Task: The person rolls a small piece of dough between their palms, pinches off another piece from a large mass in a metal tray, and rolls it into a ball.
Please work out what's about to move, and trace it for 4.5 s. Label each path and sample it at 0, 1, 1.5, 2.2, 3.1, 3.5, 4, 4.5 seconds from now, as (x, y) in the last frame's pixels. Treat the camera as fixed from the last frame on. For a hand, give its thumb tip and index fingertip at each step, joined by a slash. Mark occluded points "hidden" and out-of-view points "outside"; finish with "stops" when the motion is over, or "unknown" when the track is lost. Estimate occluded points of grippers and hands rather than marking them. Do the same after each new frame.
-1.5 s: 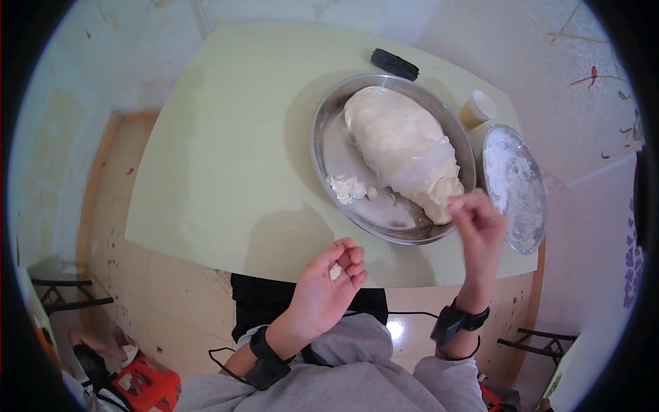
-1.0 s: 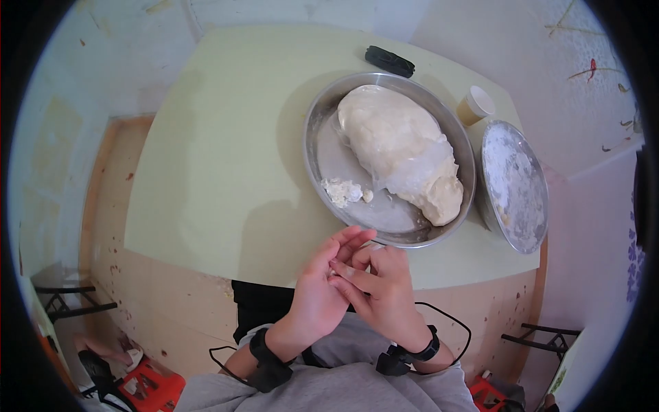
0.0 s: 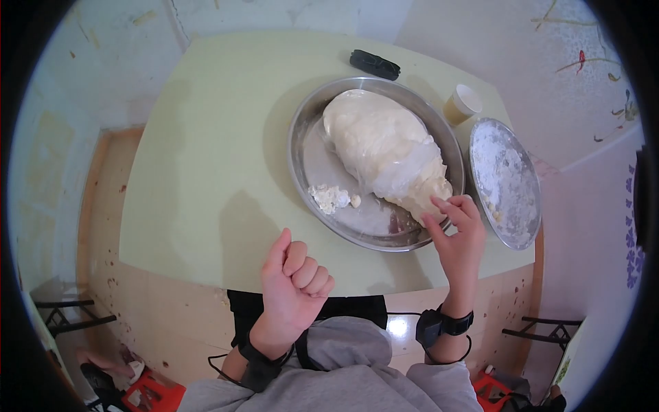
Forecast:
small piece of dough: (319, 266) (333, 253) (339, 262) hidden hidden hidden (296, 188) (306, 189)
left hand: (281, 229)/(288, 270) (317, 246)/(324, 235) (339, 265)/(343, 240) (280, 230)/(287, 227) (313, 207)/(306, 184) (329, 189)/(321, 183) (319, 194)/(316, 174) (309, 187)/(314, 176)
right hand: (428, 217)/(436, 198) (355, 267)/(356, 251) (346, 271)/(350, 249) (331, 195)/(329, 191) (336, 180)/(340, 179) (347, 175)/(346, 176) (355, 177)/(353, 170) (349, 190)/(343, 182)

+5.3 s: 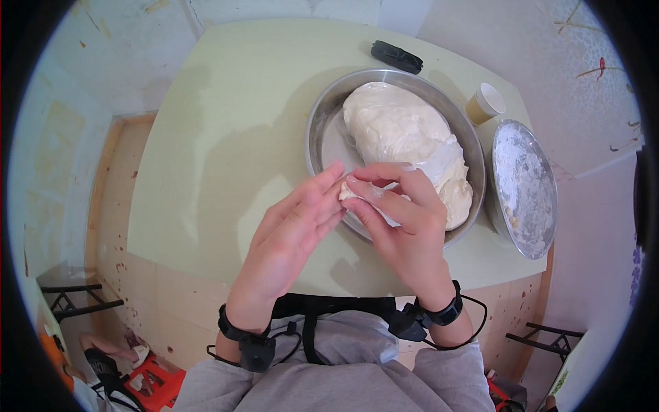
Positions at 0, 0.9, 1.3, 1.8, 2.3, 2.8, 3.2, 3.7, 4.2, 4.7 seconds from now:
small piece of dough: (346, 192) (320, 160) (326, 182) (324, 221) (317, 220) (304, 219) (313, 226) (285, 224) (264, 228) (279, 218)
left hand: (309, 187)/(335, 166) (326, 159)/(344, 148) (311, 165)/(362, 158) (304, 169)/(344, 145) (325, 189)/(348, 153) (303, 183)/(334, 158) (301, 190)/(332, 163) (270, 198)/(285, 164) (244, 190)/(266, 173) (259, 185)/(272, 204)
right hand: (353, 204)/(352, 182) (379, 183)/(376, 159) (343, 210)/(336, 181) (329, 239)/(343, 219) (356, 229)/(364, 214) (397, 205)/(397, 189) (337, 235)/(339, 222) (296, 245)/(295, 223) (375, 211)/(374, 200) (370, 192)/(375, 195)

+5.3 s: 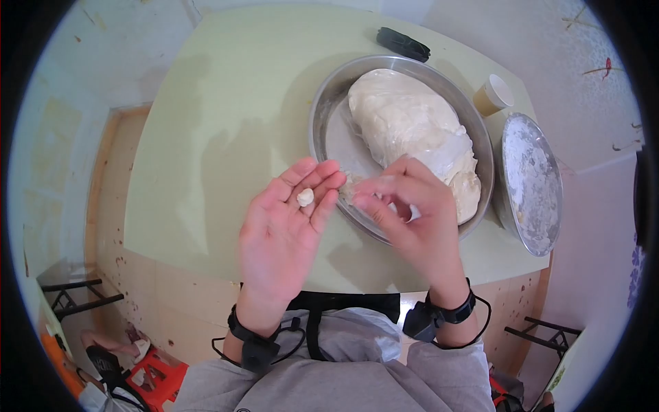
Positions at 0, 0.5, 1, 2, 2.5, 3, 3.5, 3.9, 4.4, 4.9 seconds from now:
small piece of dough: (305, 197) (327, 209) (321, 225) (320, 246) (311, 240) hidden hidden hidden hidden hidden
left hand: (267, 182)/(310, 159) (299, 194)/(332, 160) (299, 202)/(324, 147) (311, 229)/(317, 154) (310, 200)/(322, 159) (257, 218)/(311, 143) (196, 236)/(267, 144) (232, 281)/(284, 189) (247, 276)/(296, 181) (234, 242)/(296, 154)
right hand: (364, 202)/(363, 190) (337, 222)/(340, 203) (330, 240)/(327, 226) (341, 252)/(345, 235) (343, 279)/(335, 250) (273, 308)/(280, 201) (303, 334)/(284, 227) (299, 279)/(298, 175) (276, 270)/(283, 165) (256, 332)/(235, 230)

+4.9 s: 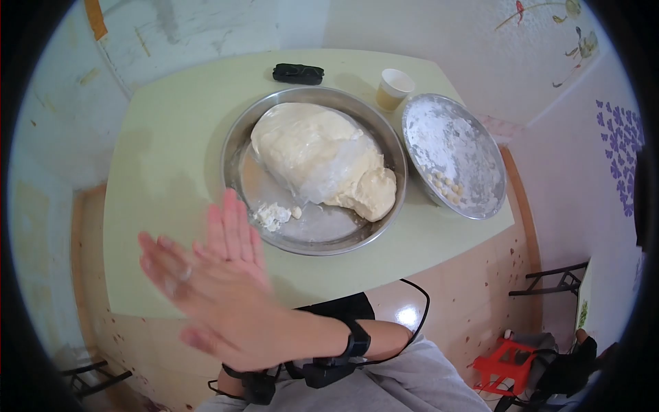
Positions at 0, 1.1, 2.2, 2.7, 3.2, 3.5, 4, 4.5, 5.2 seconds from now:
left hand: (165, 270)/(199, 203) (163, 275)/(188, 216) (176, 267)/(208, 215) (166, 282)/(194, 223) (162, 290)/(204, 231) (186, 270)/(252, 220) (167, 279)/(217, 222) (148, 278)/(190, 226) (179, 266)/(210, 220)
right hand: (189, 330)/(156, 258) (189, 347)/(159, 280) (198, 349)/(173, 279) (212, 338)/(187, 277) (207, 321)/(190, 255) (193, 366)/(159, 298) (203, 373)/(173, 304) (198, 348)/(179, 276) (191, 353)/(164, 279)

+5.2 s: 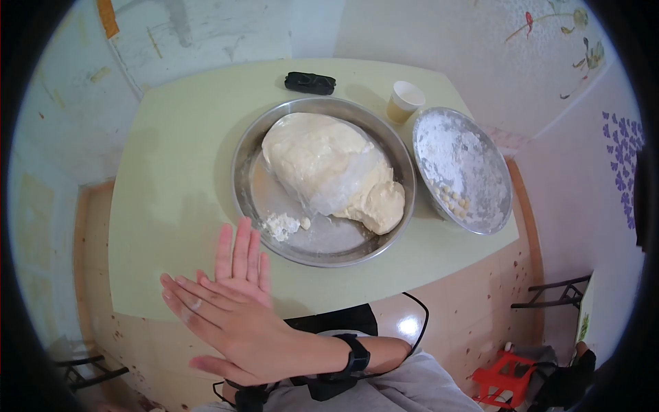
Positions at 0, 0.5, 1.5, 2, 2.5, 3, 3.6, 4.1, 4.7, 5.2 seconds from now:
left hand: (186, 273)/(219, 229) (177, 281)/(204, 233) unknown
right hand: (198, 360)/(173, 287) (199, 373)/(172, 302) (212, 334)/(197, 266) (215, 328)/(209, 255) (209, 311)/(211, 233) (204, 335)/(186, 255) (197, 329)/(186, 249) (197, 361)/(174, 284) (204, 351)/(183, 275) unknown

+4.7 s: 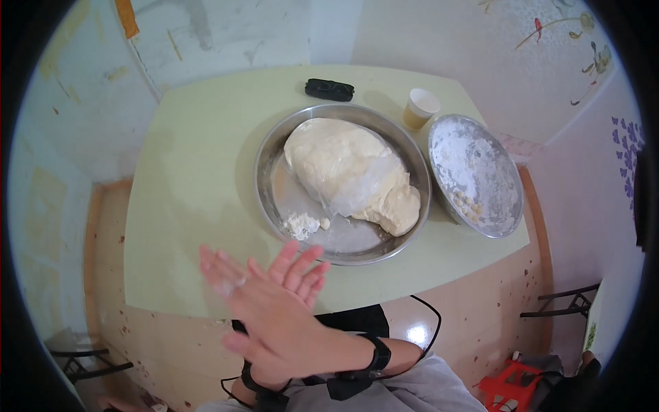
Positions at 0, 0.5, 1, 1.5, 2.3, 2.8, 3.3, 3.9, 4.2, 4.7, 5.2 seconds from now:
left hand: (242, 278)/(287, 241) (213, 264)/(260, 227) (200, 270)/(249, 234) (218, 269)/(265, 236) (220, 272)/(269, 240) (208, 273)/(255, 238) (210, 284)/(259, 251) (209, 281)/(262, 249) (228, 283)/(279, 250) (220, 271)/(266, 239) (208, 273)/(257, 238)

